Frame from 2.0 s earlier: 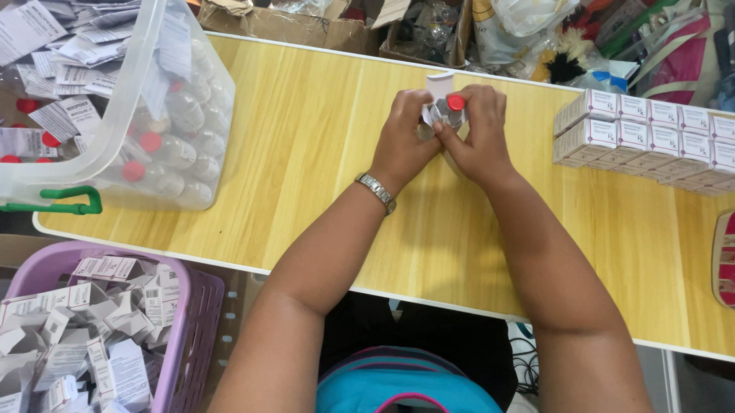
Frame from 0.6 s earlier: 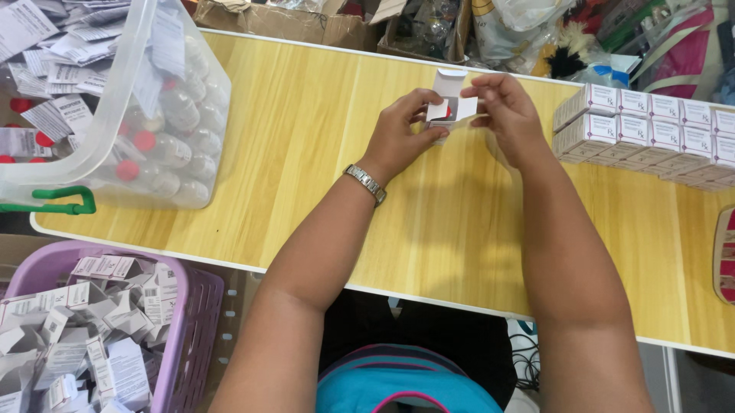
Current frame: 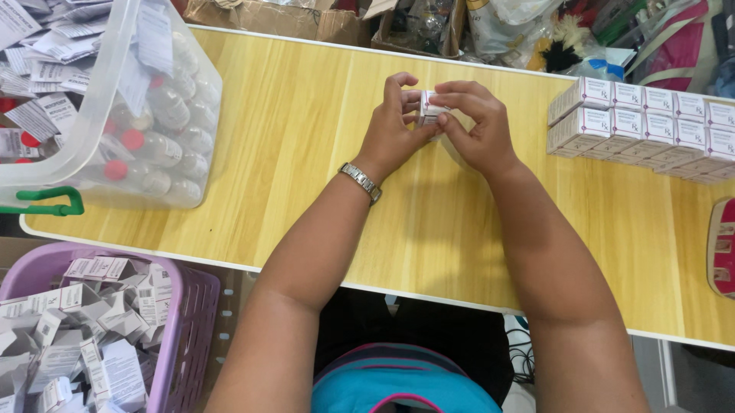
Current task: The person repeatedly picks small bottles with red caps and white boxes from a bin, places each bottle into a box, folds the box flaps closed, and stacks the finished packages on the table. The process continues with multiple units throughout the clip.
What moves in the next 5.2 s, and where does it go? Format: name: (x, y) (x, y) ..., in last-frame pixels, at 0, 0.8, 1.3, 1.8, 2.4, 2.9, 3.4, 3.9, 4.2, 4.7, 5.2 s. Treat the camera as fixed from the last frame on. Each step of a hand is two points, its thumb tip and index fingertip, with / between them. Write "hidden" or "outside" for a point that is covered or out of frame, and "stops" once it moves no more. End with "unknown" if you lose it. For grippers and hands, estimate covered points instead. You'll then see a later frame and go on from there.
white medicine box: (433, 108) (441, 108) (499, 88) (548, 92) (556, 110) stops
folded paper leaflet: hidden hidden hidden hidden hidden hidden hidden (112, 74) (304, 142) (321, 182) (360, 146)
left hand: (442, 124)/(413, 82) (436, 122)/(431, 100) (487, 110)/(488, 82) (543, 115)/(537, 81) (413, 205)/(428, 166) (121, 112)/(120, 87) (64, 57)/(60, 55) (158, 72)/(147, 50) (141, 92)/(136, 76) (136, 151)/(149, 134) unknown
right hand: (445, 113)/(436, 99) (436, 121)/(441, 109) (417, 138)/(420, 126) (410, 149)/(410, 136) (371, 214)/(354, 175) (258, 163)/(246, 147) (224, 152)/(215, 144) (213, 117)/(192, 38) (309, 152)/(306, 122) (328, 190)/(333, 144) (364, 159)/(369, 137)

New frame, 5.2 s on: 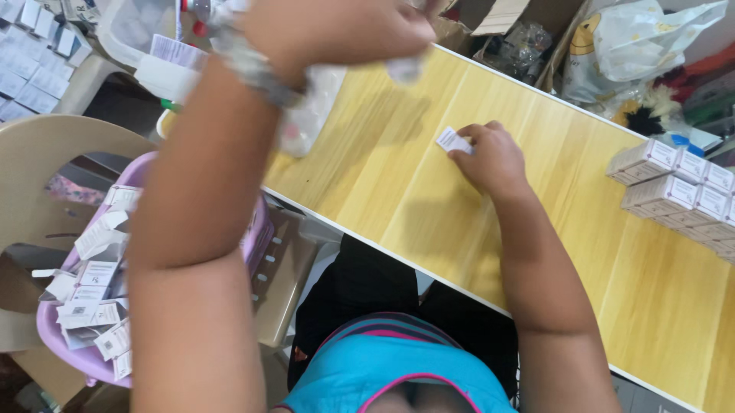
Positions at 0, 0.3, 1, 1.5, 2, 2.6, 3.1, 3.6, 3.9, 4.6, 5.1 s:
folded paper leaflet: (454, 141) (484, 141) (449, 152) (449, 152) (449, 152) (449, 152) (488, 141) (576, 173) stops
small red-capped bottle: hidden (455, 154) (447, 151) (447, 151) (447, 151) (447, 151) (490, 143) (564, 184) stops
white medicine box: hidden hidden hidden hidden (154, 152) (409, 125) (419, 107) (473, 104) (513, 115) (527, 130) (516, 127)
right hand: (452, 154)/(461, 136) (474, 149)/(481, 132) (448, 149)/(459, 146) (293, 258)/(277, 241) (302, 255)/(289, 235) (482, 123)/(520, 86) (476, 147)/(479, 137) (566, 174)/(600, 127) (518, 150)/(549, 105) (537, 155)/(550, 112) (518, 148)/(550, 109)

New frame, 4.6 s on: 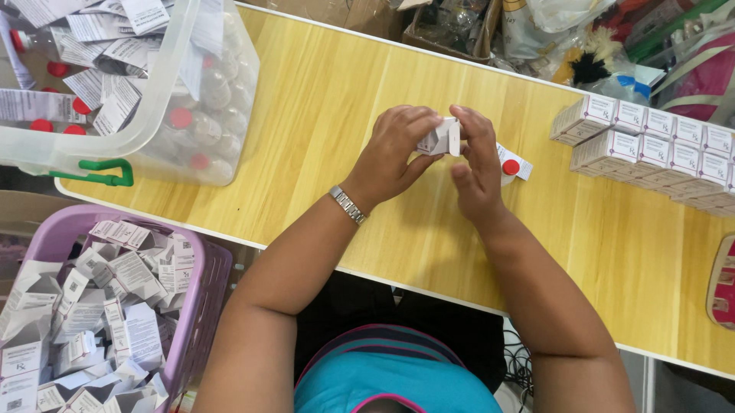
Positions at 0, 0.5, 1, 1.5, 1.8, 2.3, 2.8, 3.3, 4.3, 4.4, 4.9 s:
folded paper leaflet: (516, 163) (516, 163) (516, 163) (516, 163) (516, 163) (516, 163) (516, 163) (516, 163) (516, 163) (510, 157) (484, 148)
white medicine box: (439, 138) (427, 136) (443, 110) (422, 133) (433, 134) (434, 136) (426, 130) (433, 132) stops
left hand: (438, 157)/(439, 119) (435, 154)/(441, 134) (431, 145)/(410, 100) (439, 149)/(421, 107) (446, 155)/(419, 117) (445, 159)/(434, 112) (437, 151)/(406, 120) (430, 150)/(415, 116) (434, 151)/(417, 80) (434, 153)/(413, 79) (429, 154)/(403, 78)
right hand: (452, 165)/(457, 115) (435, 158)/(458, 110) (448, 143)/(457, 119) (423, 165)/(449, 115) (450, 156)/(453, 110) (434, 152)/(447, 133) (431, 152)/(450, 117) (419, 157)/(452, 107) (536, 168)/(533, 144) (526, 185)/(523, 146) (484, 192)/(489, 157)

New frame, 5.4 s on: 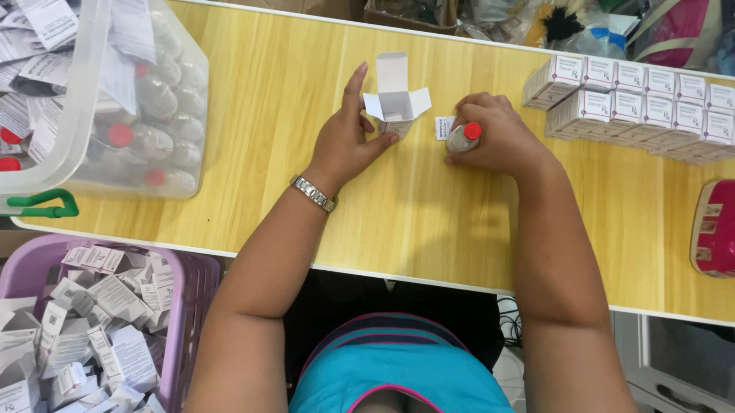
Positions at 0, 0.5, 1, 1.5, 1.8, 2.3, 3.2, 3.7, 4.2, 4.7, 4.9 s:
folded paper leaflet: (446, 127) (454, 121) (453, 137) (453, 153) (452, 154) (428, 145) (440, 118) (459, 115) (438, 100) (421, 119) (421, 123)
small red-capped bottle: (463, 138) (474, 130) (446, 163) (433, 153) (436, 163) (439, 150) (447, 115) (476, 107) (461, 106) (440, 119) (434, 125)
white medicine box: (396, 112) (400, 111) (400, 111) (400, 111) (400, 111) (400, 111) (400, 111) (400, 111) (423, 115) (410, 124) (413, 128)
left hand: (397, 141)/(359, 63) (402, 168)/(371, 111) (444, 181)/(449, 150) (435, 171)/(444, 156) (439, 176)/(435, 146) (433, 174)/(424, 130) (450, 194)/(431, 115) (415, 143)/(383, 106) (426, 150)/(413, 93) stops
right hand: (452, 165)/(459, 132) (462, 148)/(457, 107) (427, 183)/(422, 148) (455, 163)/(435, 143) (446, 168)/(437, 154) (440, 166)/(435, 140) (432, 135)/(454, 107) (457, 116)/(478, 95) (443, 122)/(464, 86) (425, 137)/(439, 102) (427, 144)/(436, 106)

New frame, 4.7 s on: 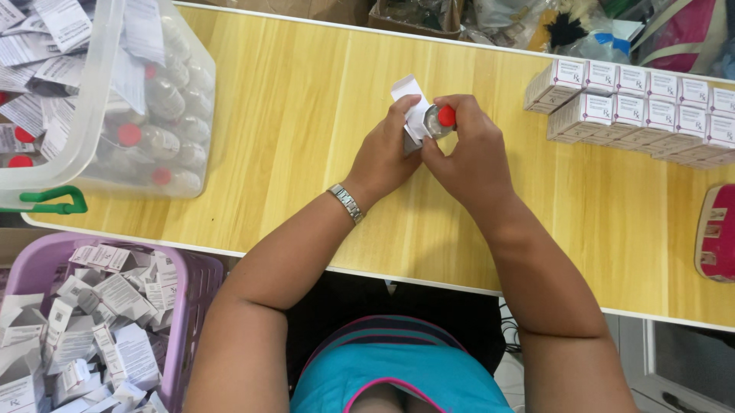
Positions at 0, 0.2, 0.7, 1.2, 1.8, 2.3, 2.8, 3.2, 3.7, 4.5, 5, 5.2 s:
folded paper leaflet: (421, 119) (423, 124) (421, 122) (446, 117) (426, 119) (421, 121) (417, 122) (419, 129) hidden hidden hidden hidden
small red-capped bottle: (439, 119) (435, 125) (431, 127) (435, 124) (440, 120) (441, 120) (429, 125) (427, 131) (424, 128) (420, 123) (423, 125) (429, 126)
left hand: (427, 148)/(416, 98) (428, 150)/(419, 100) (423, 149)/(415, 108) (422, 148)/(419, 104) (425, 149)/(419, 104) (421, 139)/(421, 104) (424, 149)/(413, 105) (424, 150)/(414, 114) (424, 150)/(412, 113) (416, 143)/(398, 103) (421, 144)/(406, 113) (421, 148)/(415, 117)
right hand: (426, 139)/(440, 104) (428, 146)/(437, 109) (419, 132)/(424, 103) (443, 125)/(453, 98) (419, 137)/(441, 82) (417, 134)/(447, 85) (416, 135)/(429, 100) (419, 138)/(424, 113) (419, 137)/(419, 111) (400, 141)/(416, 108) (436, 121)/(442, 105) (455, 113)/(456, 93)

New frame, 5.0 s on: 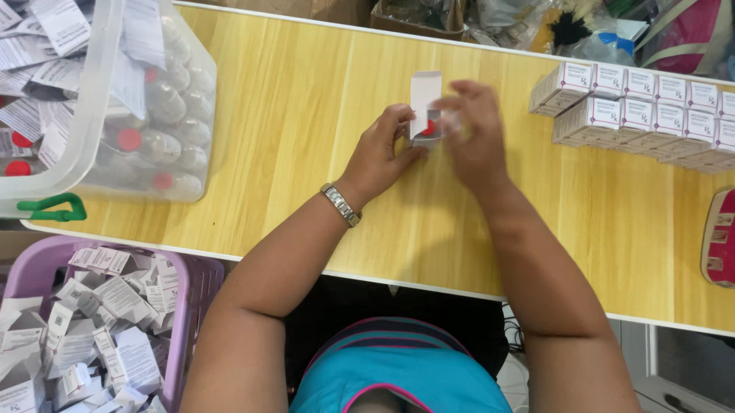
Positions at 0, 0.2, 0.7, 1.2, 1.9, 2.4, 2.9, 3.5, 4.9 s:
white medicine box: (425, 128) (429, 130) (428, 129) (424, 129) (539, 120) (566, 116) stops
left hand: (425, 147)/(410, 115) (425, 151)/(419, 120) (426, 148)/(408, 111) (427, 146)/(410, 105) (521, 140)/(534, 114) (527, 146)/(540, 103) (308, 247)/(319, 219) (73, 333)/(57, 291) (8, 140)/outside
right hand: (441, 124)/(446, 107) (460, 116)/(461, 95) (445, 142)/(425, 129) (428, 133)/(422, 125) (451, 143)/(450, 133) (450, 142)/(450, 136) (344, 202)/(331, 195) (204, 330)/(191, 334) (319, 197)/(315, 120)

